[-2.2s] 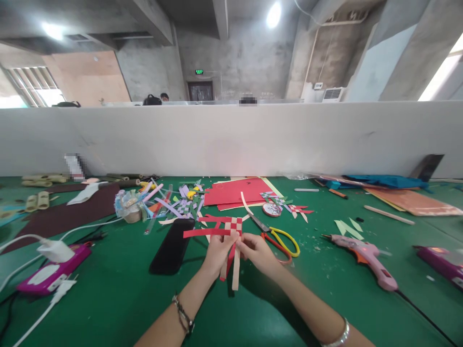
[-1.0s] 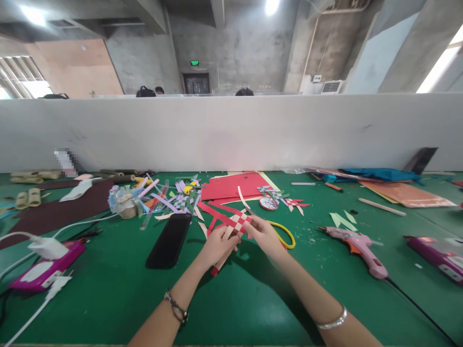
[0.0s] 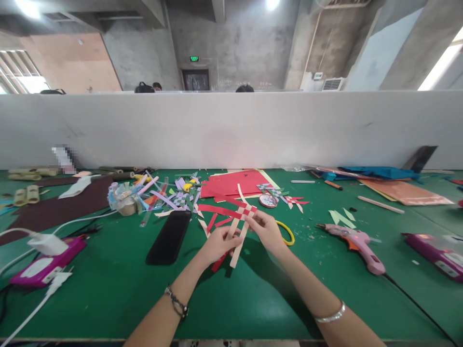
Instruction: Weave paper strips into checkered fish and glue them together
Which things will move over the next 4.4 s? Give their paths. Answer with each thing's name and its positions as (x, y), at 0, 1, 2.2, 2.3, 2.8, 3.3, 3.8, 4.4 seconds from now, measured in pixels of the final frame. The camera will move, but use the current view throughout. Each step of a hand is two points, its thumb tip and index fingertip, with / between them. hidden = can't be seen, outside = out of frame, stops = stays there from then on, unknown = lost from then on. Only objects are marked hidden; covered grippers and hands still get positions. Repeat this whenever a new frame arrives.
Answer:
red and cream woven paper fish: (243, 214) (225, 197) (213, 193) stops
scissors with red and yellow handles: (276, 228) (265, 224) (253, 247) stops
left hand: (244, 238)/(242, 237) (229, 219)/(229, 222) (224, 216)/(224, 219) stops
right hand: (245, 217)/(249, 224) (269, 230)/(269, 227) (246, 252)/(258, 252) (246, 253)/(258, 253) (245, 252)/(258, 254) (245, 252)/(257, 254) stops

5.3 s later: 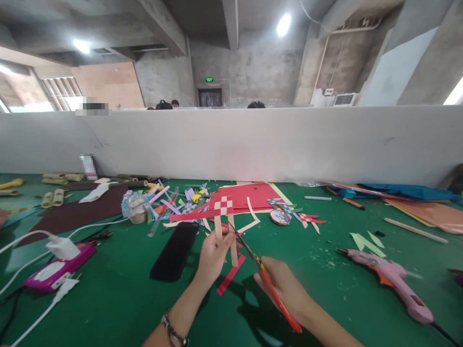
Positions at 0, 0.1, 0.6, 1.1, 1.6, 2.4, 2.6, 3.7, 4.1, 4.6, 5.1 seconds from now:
red and cream woven paper fish: (222, 207) (222, 208) (221, 208) (216, 208) (261, 239) (259, 265) (258, 265) (271, 250) (266, 255) (238, 217) (236, 198)
scissors with red and yellow handles: (262, 270) (262, 270) (262, 268) (264, 268) (295, 242) (293, 247) (292, 248) (302, 240) (300, 243) (285, 243) (274, 258)
left hand: (235, 231)/(233, 236) (235, 231)/(233, 236) (235, 231)/(232, 236) (231, 228)/(229, 234) (259, 264)/(255, 277) (242, 250)/(246, 256) (237, 243)/(240, 244) (227, 238)/(228, 234) (261, 261)/(262, 271) (237, 220)/(237, 230) (235, 203)/(238, 211)
right hand: (253, 274)/(265, 282) (253, 274)/(265, 282) (252, 274)/(266, 281) (255, 271)/(272, 279) (276, 242)/(282, 247) (277, 245)/(282, 248) (272, 251)/(281, 249) (281, 241)/(291, 240) (273, 245)/(285, 243) (270, 248)/(275, 254) (262, 263)/(277, 266)

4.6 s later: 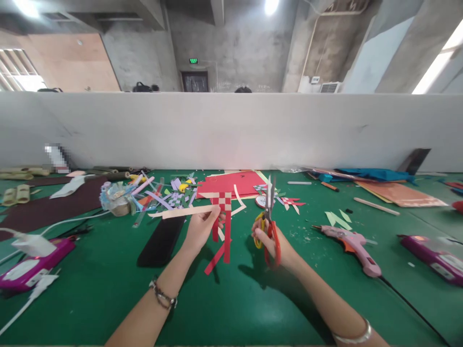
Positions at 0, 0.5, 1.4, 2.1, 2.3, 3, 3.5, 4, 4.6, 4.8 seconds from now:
red and cream woven paper fish: (223, 202) (220, 184) (220, 185) (219, 186) (219, 186) (219, 186) (219, 186) (216, 184) (219, 187) (220, 187)
scissors with red and yellow handles: (268, 224) (257, 238) (255, 240) stops
left hand: (222, 205)/(223, 214) (218, 188)/(223, 196) (219, 191)/(223, 203) (219, 191)/(223, 203) (220, 190)/(223, 203) (220, 190)/(223, 203) (219, 190)/(221, 204) (214, 190)/(217, 203) (218, 193)/(221, 205) (218, 193)/(220, 206)
right hand: (254, 229)/(259, 234) (246, 243)/(260, 244) (244, 244)/(258, 247) (245, 246)/(256, 248) (245, 249)/(255, 248) (246, 247)/(257, 249) stops

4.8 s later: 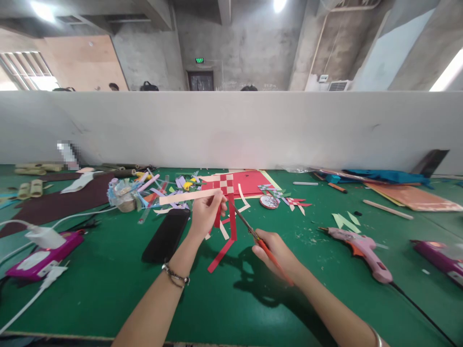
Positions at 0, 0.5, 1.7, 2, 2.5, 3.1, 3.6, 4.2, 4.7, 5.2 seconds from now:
red and cream woven paper fish: (224, 185) (222, 186) (220, 186) (220, 187) (219, 186) (209, 182) (220, 196) (256, 216) stops
scissors with red and yellow handles: (258, 240) (259, 241) (259, 240) (259, 240) (259, 239) (264, 229) (272, 230) (288, 223) stops
left hand: (223, 191)/(224, 204) (221, 190)/(225, 202) (220, 191)/(223, 202) (219, 191)/(222, 202) (218, 190)/(221, 202) (209, 188)/(215, 195) (222, 202)/(228, 198) (240, 220)/(251, 212) (240, 222)/(253, 217) (217, 198)/(217, 193)
right hand: (249, 248)/(262, 250) (249, 247)/(263, 250) (248, 246)/(264, 250) (247, 246)/(265, 250) (245, 246)/(267, 250) (255, 233)/(270, 239) (262, 225)/(263, 238) (264, 222)/(272, 224) stops

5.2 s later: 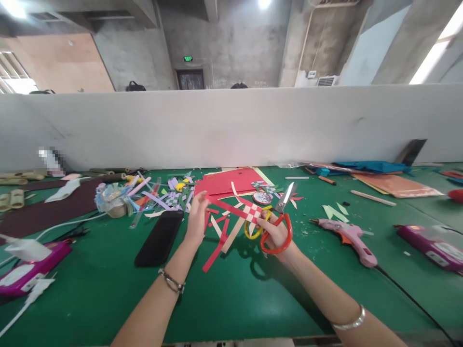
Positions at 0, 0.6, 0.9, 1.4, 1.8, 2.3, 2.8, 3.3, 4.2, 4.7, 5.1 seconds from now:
red and cream woven paper fish: (248, 212) (247, 217) (236, 206) (204, 184) (208, 185) stops
scissors with red and yellow handles: (278, 220) (277, 218) (274, 218) (255, 230) (254, 236) (254, 236) (254, 236) (256, 236) stops
left hand: (209, 197)/(210, 192) (240, 225)/(235, 238) (231, 212)/(228, 227) (205, 193)/(204, 195) (209, 195)/(208, 198) stops
right hand: (257, 219)/(265, 220) (255, 221)/(266, 220) (256, 219)/(264, 225) (244, 241)/(258, 238) (243, 245)/(258, 242) (244, 243)/(260, 243) (244, 243)/(260, 244) (245, 244)/(262, 244) (246, 241)/(266, 241) stops

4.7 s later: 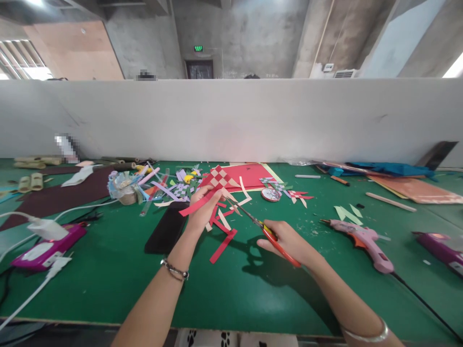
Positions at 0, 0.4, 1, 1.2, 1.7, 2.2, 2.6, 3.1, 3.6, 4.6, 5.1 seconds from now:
red and cream woven paper fish: (218, 179) (219, 180) (222, 181) (222, 181) (222, 182) (219, 180) (218, 181) (247, 205) (266, 217) (233, 189) (226, 185)
scissors with red and yellow handles: (265, 230) (267, 231) (267, 230) (267, 231) (267, 230) (272, 220) (269, 222) (273, 220) (288, 218) (275, 215) (268, 228)
left hand: (221, 190)/(219, 193) (222, 190)/(220, 194) (224, 192)/(223, 194) (224, 192)/(223, 194) (225, 193)/(224, 194) (220, 190)/(218, 192) (218, 191)/(218, 193) (237, 207)/(238, 211) (241, 211)/(245, 203) (233, 198)/(228, 200) (226, 192)/(219, 196)
right hand: (255, 243)/(272, 240) (254, 240)/(273, 237) (254, 239)/(273, 239) (254, 238)/(273, 238) (255, 234)/(273, 237) (260, 224)/(278, 231) (258, 232)/(268, 233) (262, 222)/(262, 228) (266, 218)/(267, 217) (264, 219)/(272, 225) (258, 232)/(272, 235)

